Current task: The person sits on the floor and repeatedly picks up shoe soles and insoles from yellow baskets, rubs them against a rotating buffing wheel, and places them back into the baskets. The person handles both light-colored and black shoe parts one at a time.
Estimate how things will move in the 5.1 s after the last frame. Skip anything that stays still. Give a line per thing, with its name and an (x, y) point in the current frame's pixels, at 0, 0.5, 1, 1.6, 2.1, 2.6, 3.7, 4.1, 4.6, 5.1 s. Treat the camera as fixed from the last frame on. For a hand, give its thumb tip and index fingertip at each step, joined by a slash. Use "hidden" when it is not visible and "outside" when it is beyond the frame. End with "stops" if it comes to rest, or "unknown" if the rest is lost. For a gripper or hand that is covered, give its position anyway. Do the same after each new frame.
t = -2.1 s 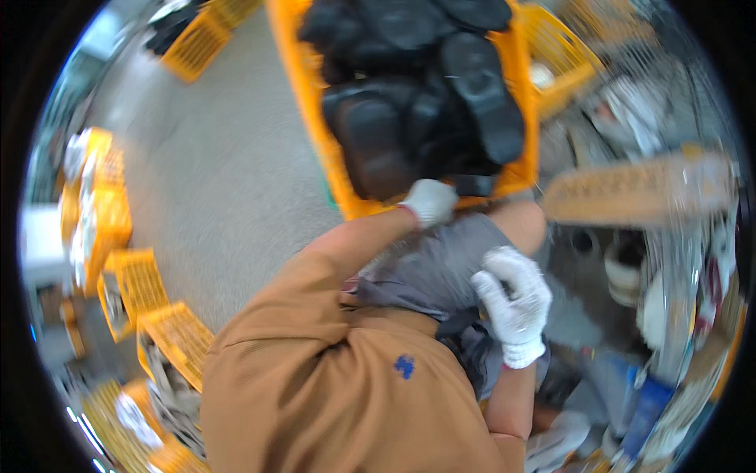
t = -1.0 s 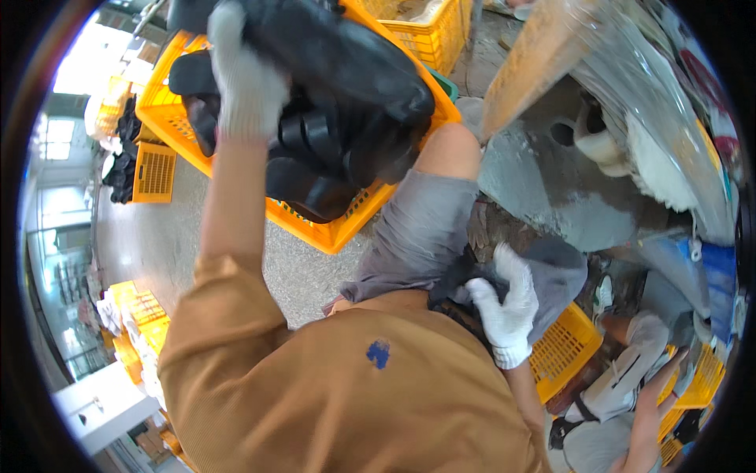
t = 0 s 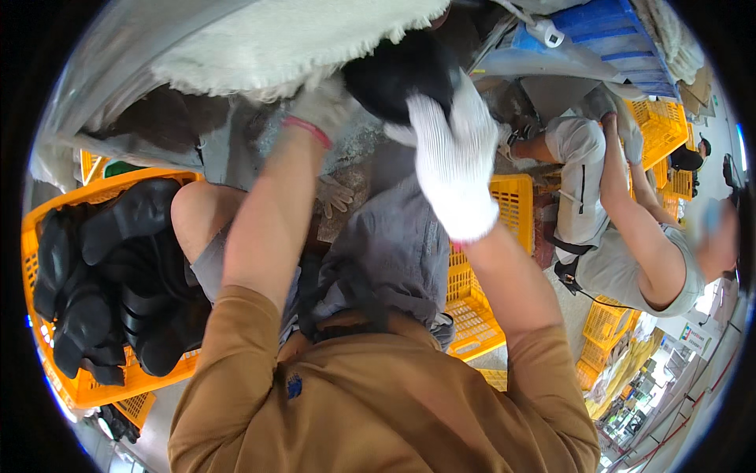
black shoe sole: (399, 77) (412, 119) (359, 128) (315, 148) (277, 122) (314, 104) (279, 149) hidden hidden hidden
black shoe sole: (130, 219) (130, 219) (130, 219) (130, 219) (130, 219) (130, 219) (130, 219) (141, 214) (417, 202) (376, 77)
left hand: (358, 40)/(380, 44) (390, 88)/(398, 89) (371, 100)/(351, 93) (294, 66)/(328, 73) (275, 65)/(318, 57) (292, 91)/(329, 73) (263, 117)/(267, 111) (148, 223)/(139, 175) (351, 205)/(294, 143) (334, 53)/(335, 65)
right hand: (415, 118)/(437, 81) (402, 139)/(441, 85) (389, 59)/(403, 53) (344, 188)/(343, 149) (286, 171)/(288, 120) (302, 136)/(322, 113) (338, 172)/(321, 141) (481, 269)/(492, 237) (516, 213)/(521, 194) (385, 111)/(400, 77)

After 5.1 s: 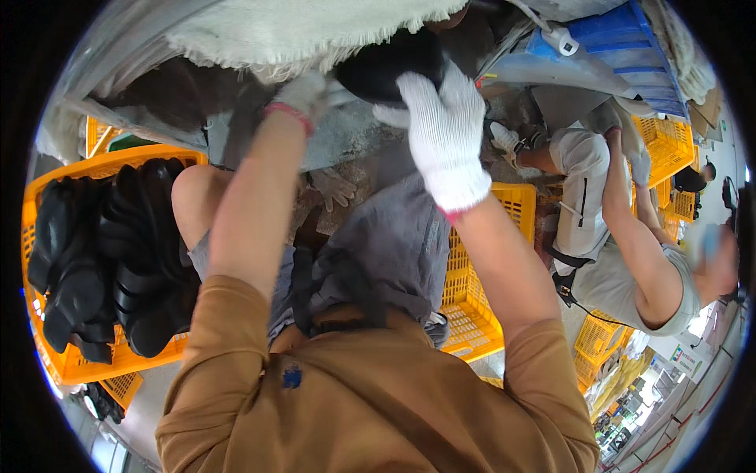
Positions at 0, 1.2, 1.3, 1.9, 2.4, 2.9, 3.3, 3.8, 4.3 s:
black shoe sole: (387, 71) (413, 111) (365, 145) (345, 157) (343, 109) (352, 130) hidden hidden hidden
black shoe sole: hidden hidden hidden hidden hidden hidden (168, 200) (333, 200) (370, 77)
left hand: (348, 45)/(347, 58) (394, 82)/(403, 93) (320, 85)/(373, 89) (317, 53)/(369, 60) (321, 47)/(351, 46) (321, 53)/(358, 58) (172, 218)/(159, 220) (319, 194)/(325, 165) (322, 92)/(285, 86)
right hand: (394, 105)/(412, 72) (423, 163)/(409, 114) (386, 219)/(368, 174) (285, 180)/(308, 89) (320, 149)/(346, 101) (301, 139)/(301, 122) (490, 244)/(505, 211) (387, 250)/(392, 208) (412, 65)/(423, 56)

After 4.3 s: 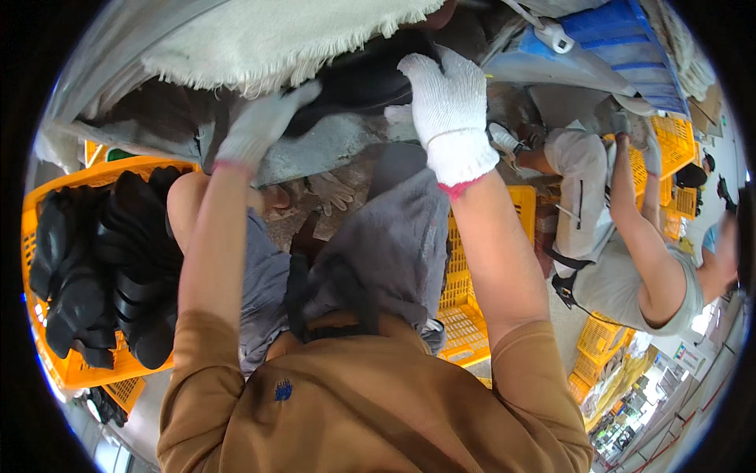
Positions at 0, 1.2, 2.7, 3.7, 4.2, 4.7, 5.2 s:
black shoe sole: (360, 80) (349, 148) (330, 138) hidden hidden hidden hidden
black shoe sole: hidden hidden hidden (115, 269) (412, 191) (350, 136) (337, 109)
left hand: (313, 97)/(278, 92) (309, 83)/(363, 88) (299, 76)/(344, 64) (95, 287)/(78, 290) (351, 135)/(363, 127) (344, 139)/(321, 132) (344, 94)/(310, 88)
right hand: (400, 67)/(412, 57) (381, 221)/(349, 178) (280, 211)/(314, 112) (381, 251)/(376, 216) (439, 253)/(464, 207) (372, 68)/(384, 57) (382, 63)/(399, 44)

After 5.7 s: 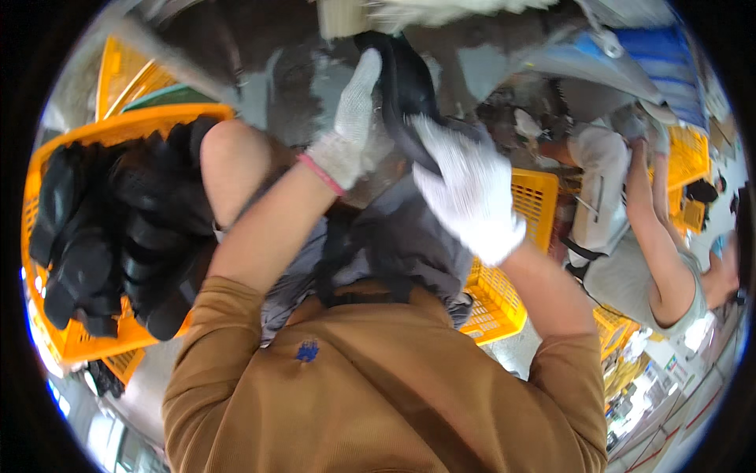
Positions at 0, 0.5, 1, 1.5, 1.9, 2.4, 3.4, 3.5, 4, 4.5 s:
black shoe sole: (408, 101) (397, 112) (390, 105) (380, 90) (528, 180) hidden hidden hidden hidden hidden
black shoe sole: hidden (200, 141) (200, 141) (200, 141) (197, 143) (208, 220) (418, 105) (468, 81) (411, 100) (393, 120)
left hand: (374, 45)/(418, 60) (348, 37)/(410, 50) (365, 33)/(405, 36) (369, 26)/(409, 34) (208, 150)/(188, 143) (111, 275)/(107, 251) (415, 85)/(395, 64) (451, 57)/(437, 58) (425, 85)/(409, 75) (340, 43)/(405, 60)
right hand: (421, 163)/(414, 119) (353, 126)/(371, 91) (371, 164)/(397, 105) (313, 120)/(341, 51) (500, 233)/(521, 197) (346, 241)/(367, 182) (452, 58)/(454, 45) (447, 103)/(488, 54) (459, 33)/(460, 20) (397, 188)/(400, 149)

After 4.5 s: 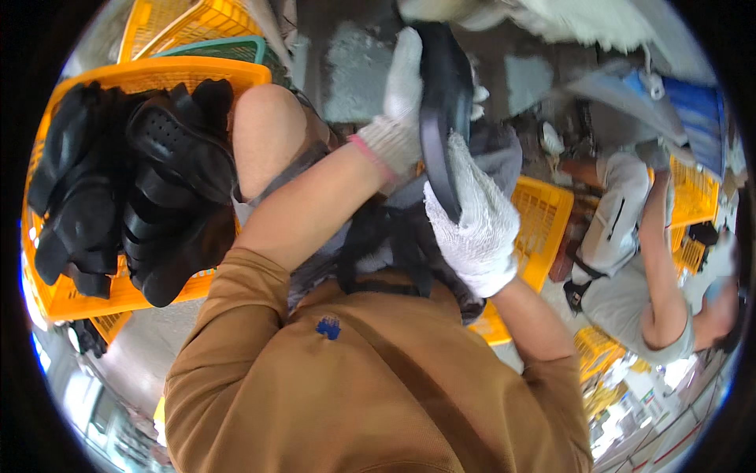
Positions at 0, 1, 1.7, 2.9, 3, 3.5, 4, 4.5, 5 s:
black shoe sole: (443, 112) (445, 72) (506, 127) hidden hidden hidden hidden hidden hidden
black shoe sole: (180, 148) (180, 148) (180, 148) (503, 165) (560, 166) (462, 99) (456, 62) (478, 90) (448, 84)
left hand: (404, 25)/(460, 56) (416, 14)/(449, 17) (403, 83)/(412, 76) (449, 101)/(458, 96) (500, 82)/(513, 86) (443, 89)/(434, 64) (453, 53)/(416, 28) (463, 42)/(487, 63) (416, 25)/(451, 53)
right hand: (438, 181)/(451, 142) (421, 111)/(450, 79) (494, 209)/(519, 144) (526, 223)/(545, 175) (544, 231)/(594, 174) (509, 51)/(511, 44) (522, 47)/(522, 40) (479, 162)/(479, 118) (415, 91)/(429, 80)

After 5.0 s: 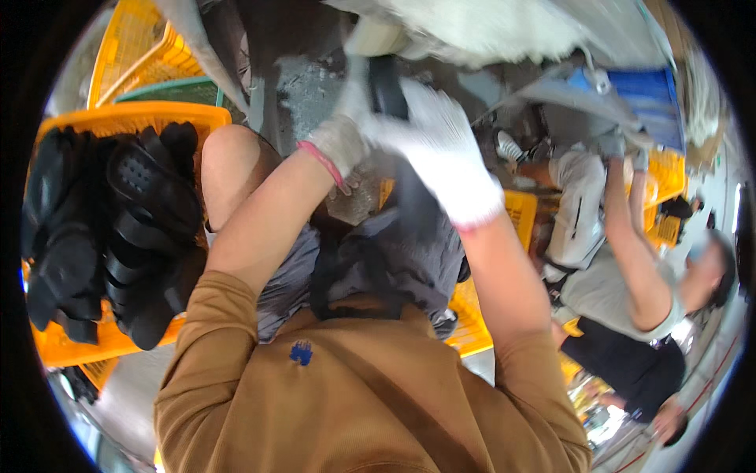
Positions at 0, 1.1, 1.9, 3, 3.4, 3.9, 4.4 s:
black shoe sole: (396, 112) (393, 131) hidden hidden hidden hidden hidden
black shoe sole: hidden hidden (158, 225) (501, 138) (414, 136) (402, 82) (401, 137)
left hand: (364, 56)/(399, 79) (359, 49)/(382, 50) (140, 211)/(143, 165) (456, 68)/(458, 72) (410, 105)/(396, 97) (408, 90)/(376, 70) (369, 66)/(419, 83)
right hand: (362, 125)/(377, 111) (370, 144)/(386, 90) (287, 274)/(267, 168) (502, 180)/(527, 139) (442, 88)/(449, 66) (463, 58)/(468, 54) (406, 192)/(408, 149)

